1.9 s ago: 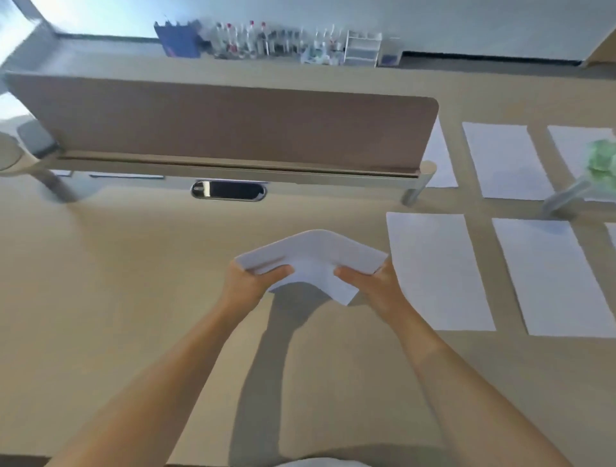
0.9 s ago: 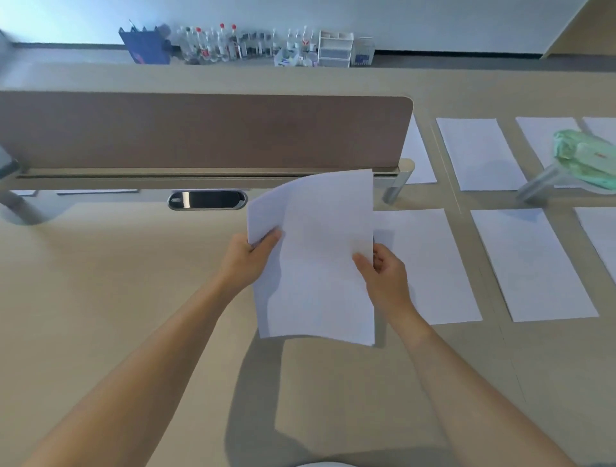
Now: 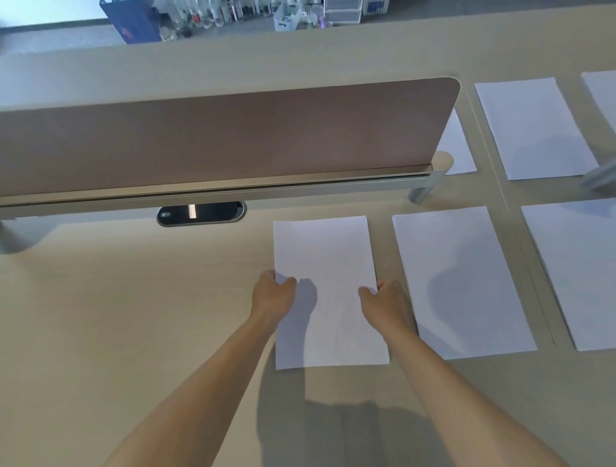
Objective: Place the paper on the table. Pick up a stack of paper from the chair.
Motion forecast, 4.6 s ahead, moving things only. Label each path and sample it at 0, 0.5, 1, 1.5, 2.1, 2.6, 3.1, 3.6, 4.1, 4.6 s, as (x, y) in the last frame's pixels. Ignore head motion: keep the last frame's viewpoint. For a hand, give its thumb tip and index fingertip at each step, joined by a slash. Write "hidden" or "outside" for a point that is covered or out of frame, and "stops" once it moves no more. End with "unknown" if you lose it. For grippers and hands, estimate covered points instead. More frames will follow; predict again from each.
left hand: (293, 275)/(281, 278) (287, 284)/(268, 276) (290, 284)/(274, 275) (287, 286)/(276, 279) (281, 344)/(286, 344) outside outside outside outside outside
right hand: (368, 289)/(381, 291) (370, 299)/(381, 301) (374, 298)/(384, 301) (374, 301)/(376, 309) (366, 305)/(363, 303) outside/(144, 447) outside outside outside outside

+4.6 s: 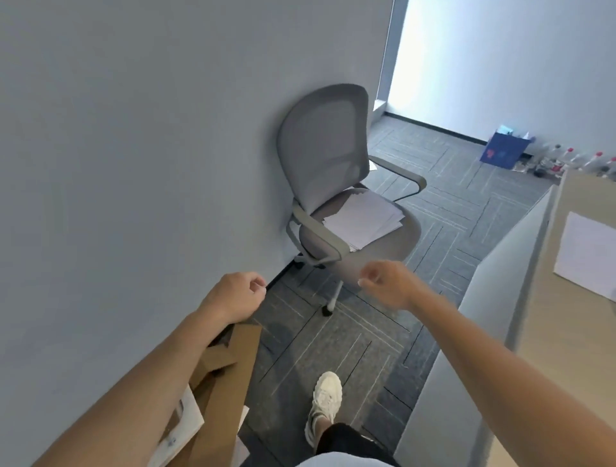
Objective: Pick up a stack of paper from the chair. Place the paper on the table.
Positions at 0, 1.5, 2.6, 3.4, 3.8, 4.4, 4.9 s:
stack of white paper: (363, 219) (360, 216) (356, 220) (386, 165) (412, 154) (559, 352) hidden
left hand: (263, 287)/(265, 282) (339, 213)/(335, 216) (339, 224)/(331, 222) (374, 145)/(374, 157) (406, 125)/(401, 135) (548, 302)/(550, 303) outside
right hand: (361, 279)/(361, 278) (371, 227)/(372, 227) (367, 220)/(367, 224) (403, 158)/(401, 160) (425, 144)/(421, 150) (589, 381)/(596, 375) unknown

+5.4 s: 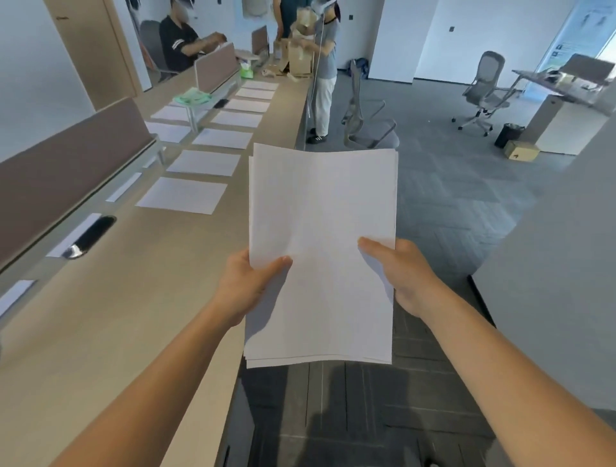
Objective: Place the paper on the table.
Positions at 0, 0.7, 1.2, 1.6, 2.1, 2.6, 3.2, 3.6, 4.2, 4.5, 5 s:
stack of white paper: (321, 256) (229, 184) (154, 186) (155, 208) (155, 211) (172, 216) (151, 231) stops
left hand: (288, 256)/(285, 253) (216, 213)/(215, 207) (144, 216)/(142, 207) (142, 220)/(136, 218) (133, 216)/(138, 236) (142, 234)/(150, 233) (120, 256)/(127, 252) (126, 258)/(124, 250) (129, 257)/(133, 251) (134, 257)/(137, 253) (134, 294)/(135, 292)
right hand: (356, 241)/(356, 242) (247, 175)/(248, 174) (175, 182)/(169, 173) (163, 203)/(158, 201) (160, 203)/(154, 198) (166, 201)/(174, 200) (157, 213)/(161, 213) (162, 212)/(162, 210) (158, 217)/(163, 211) (158, 212)/(167, 210) (130, 235)/(132, 244)

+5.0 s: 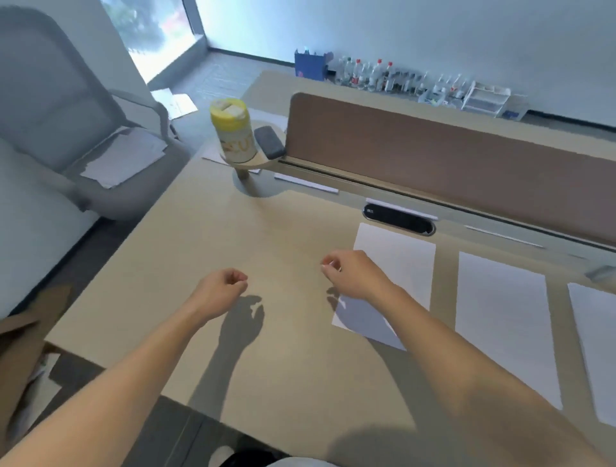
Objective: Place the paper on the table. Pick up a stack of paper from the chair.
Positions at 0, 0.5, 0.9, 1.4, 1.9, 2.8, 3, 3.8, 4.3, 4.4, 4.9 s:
stack of white paper: (123, 157) (123, 157) (123, 157) (123, 157) (123, 157) (123, 157) (123, 157) (119, 157) (112, 143) (106, 127) (58, 70)
left hand: (244, 282)/(248, 283) outside outside outside outside (40, 115)/(48, 118) (76, 136)/(84, 139) (112, 148)/(113, 149) (107, 128)/(106, 130) (100, 111)/(98, 112) (44, 49)/(62, 63)
right hand: (326, 263)/(320, 267) (30, 339)/(51, 329) outside outside outside (76, 104)/(81, 108) (105, 132)/(108, 135) (135, 159)/(133, 159) (129, 146)/(130, 153) (122, 129)/(124, 136) (73, 66)/(80, 74)

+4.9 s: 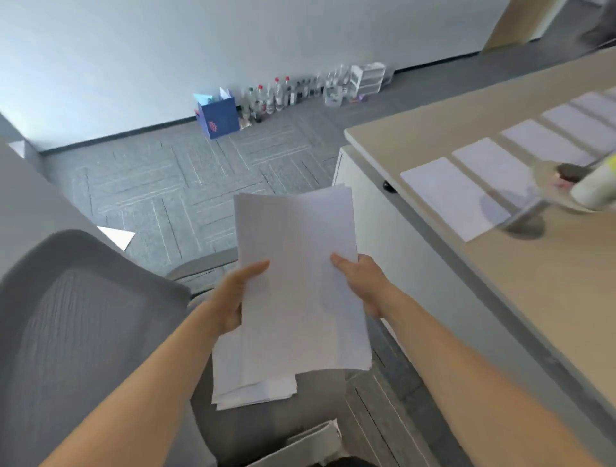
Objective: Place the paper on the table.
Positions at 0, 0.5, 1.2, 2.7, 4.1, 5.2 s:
stack of white paper: (301, 282) (586, 374) outside outside outside outside
left hand: (273, 269)/(283, 270) (538, 347)/(518, 325) outside outside outside (610, 253)/(612, 254)
right hand: (330, 256)/(326, 261) outside outside outside outside outside

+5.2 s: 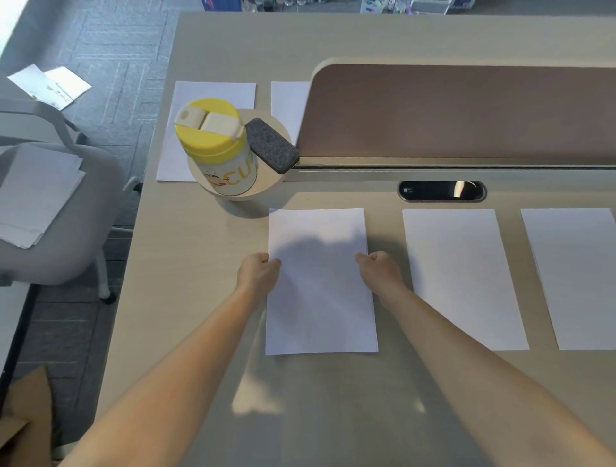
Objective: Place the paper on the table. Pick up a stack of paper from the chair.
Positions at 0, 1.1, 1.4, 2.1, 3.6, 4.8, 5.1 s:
left hand: (274, 267)/(270, 269) (283, 268)/(277, 270) (277, 284)/(272, 293) (78, 465)/(90, 438) outside outside outside/(4, 184)
right hand: (359, 253)/(370, 266) (363, 257)/(374, 267) (354, 261)/(364, 277) (146, 399)/(156, 376) outside (44, 197)/(59, 198) (49, 203)/(50, 203)

